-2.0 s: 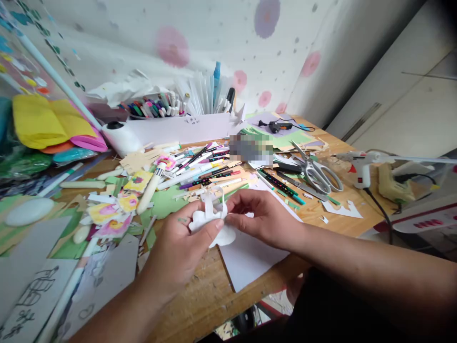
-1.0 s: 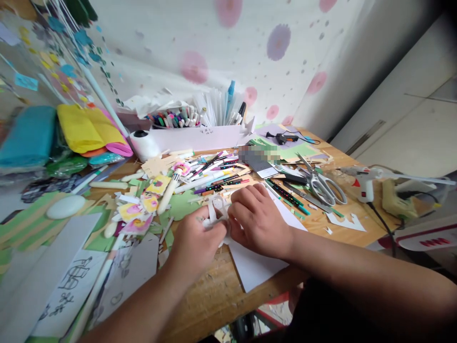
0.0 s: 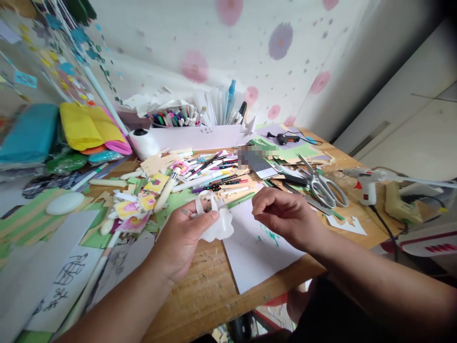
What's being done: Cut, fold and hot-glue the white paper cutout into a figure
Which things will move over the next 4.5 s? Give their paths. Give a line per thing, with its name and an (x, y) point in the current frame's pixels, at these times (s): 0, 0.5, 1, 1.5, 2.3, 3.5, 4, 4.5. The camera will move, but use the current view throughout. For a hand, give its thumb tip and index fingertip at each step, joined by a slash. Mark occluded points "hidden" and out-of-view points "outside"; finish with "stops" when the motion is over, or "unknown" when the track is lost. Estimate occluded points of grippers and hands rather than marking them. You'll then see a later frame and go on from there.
white paper cutout with loop: (217, 222) (214, 216) (221, 212) (229, 217) (223, 199) (219, 199) (218, 199) (236, 205)
left hand: (222, 211)/(221, 212) (214, 202)/(215, 204) (226, 215)/(227, 197) (229, 227)/(231, 213) (209, 214)/(211, 212) (212, 202)/(211, 205) (212, 204)/(203, 212) (224, 209)/(213, 217)
right hand: (256, 215)/(257, 216) (248, 213)/(244, 218) (251, 220)/(245, 211) (238, 218)/(244, 219) (242, 214)/(243, 196) (246, 208)/(237, 206) (243, 215)/(238, 221) (258, 230)/(259, 231)

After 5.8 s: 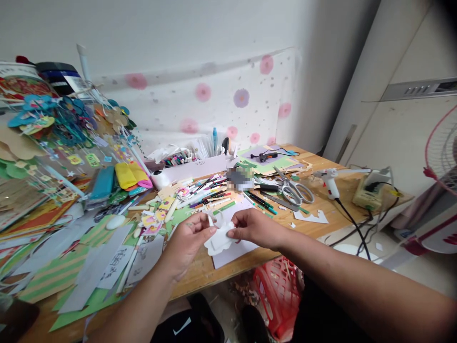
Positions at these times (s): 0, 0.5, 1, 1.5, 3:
white paper cutout with loop: (220, 236) (231, 213) (232, 202) (235, 212) (225, 215)
left hand: (219, 226)/(216, 226) (192, 230)/(195, 228) (233, 291)/(244, 267) (166, 309)/(176, 283) (219, 216)/(215, 222)
right hand: (224, 237)/(237, 235) (236, 208)/(245, 211) (237, 199)/(247, 203) (241, 206)/(251, 210) (228, 206)/(236, 215)

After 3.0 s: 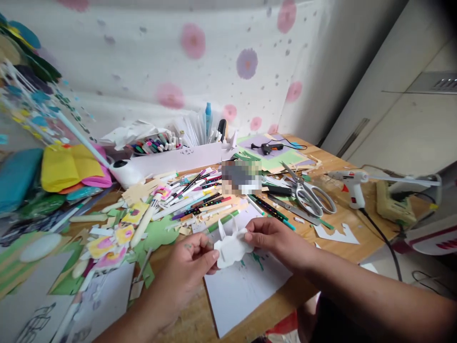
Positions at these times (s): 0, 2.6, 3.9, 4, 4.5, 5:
white paper cutout with loop: (232, 247) hidden hidden hidden (229, 256) (229, 256)
right hand: (240, 237)/(247, 244) (254, 212)/(244, 212) (126, 268)/(133, 273) (168, 238)/(166, 248) (264, 229)/(260, 234) (246, 240)/(236, 235)

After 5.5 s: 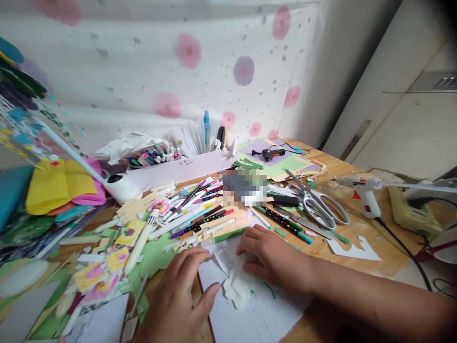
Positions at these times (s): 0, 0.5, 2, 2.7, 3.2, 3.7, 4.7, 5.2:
white paper cutout with loop: (236, 281) (240, 284) (216, 269) (214, 288) (225, 296) (228, 292) (234, 284) (229, 289)
left hand: (207, 279)/(210, 258) (219, 310)/(243, 294) (211, 272)/(200, 243) (219, 292)/(216, 268) (231, 313)/(229, 300) outside (225, 324)/(234, 286) (154, 251)/(145, 233)
right hand: (247, 268)/(241, 261) (246, 254)/(244, 260) (228, 277)/(236, 281) (232, 287)/(236, 293) (250, 276)/(255, 282) (168, 254)/(163, 260) (174, 221)/(172, 220) (181, 237)/(187, 239)

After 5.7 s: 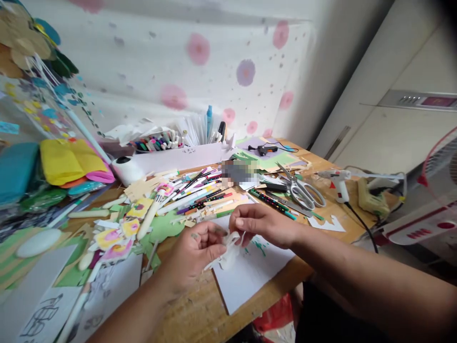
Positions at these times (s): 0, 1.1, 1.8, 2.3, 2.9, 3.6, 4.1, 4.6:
narrow white paper strip: (224, 252) (223, 250) (213, 249) (198, 219) (188, 230) (229, 242) (217, 220) (231, 243)
large silver scissors: (300, 189) (300, 189) (309, 184) (263, 236) (249, 242) (249, 203) (254, 214) (234, 215)
left hand: (228, 244)/(226, 235) (230, 247)/(223, 258) (220, 235)/(219, 242) (197, 221)/(195, 231) (195, 223)/(188, 235) (228, 247)/(228, 255) (216, 229)/(215, 235) (233, 252)/(230, 254)
right hand: (232, 229)/(235, 231) (243, 227)/(243, 226) (309, 188)/(310, 180) (292, 261)/(262, 241) (264, 259)/(248, 265) (235, 228)/(237, 209) (247, 239)/(245, 221) (218, 246)/(225, 222)

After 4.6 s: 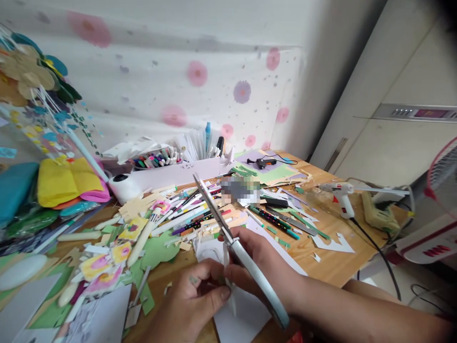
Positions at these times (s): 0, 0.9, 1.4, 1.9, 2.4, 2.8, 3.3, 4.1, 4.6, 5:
narrow white paper strip: (228, 273) (172, 244) (174, 245) (172, 247) (176, 245) (166, 240) (166, 240) (213, 291) (228, 290) (192, 242)
large silver scissors: (231, 240) (226, 272) (228, 271) (228, 270) (222, 274) (226, 273) (227, 270) (238, 240) (247, 233) (255, 271)
left hand: (231, 284)/(228, 286) (178, 246)/(180, 239) (182, 248)/(184, 244) (180, 248)/(180, 242) (178, 247)/(180, 246) (172, 240)/(174, 240) (174, 240)/(174, 238) (224, 273)/(220, 286) (232, 289)/(231, 295) (196, 242)/(194, 251)
right hand: (213, 280)/(222, 248) (237, 310)/(234, 280) (233, 307)/(236, 276) (234, 301)/(238, 280) (234, 306)/(240, 294) (234, 308)/(241, 284) (233, 306)/(237, 278) (233, 270)/(232, 246) (236, 264)/(233, 237) (273, 301)/(264, 284)

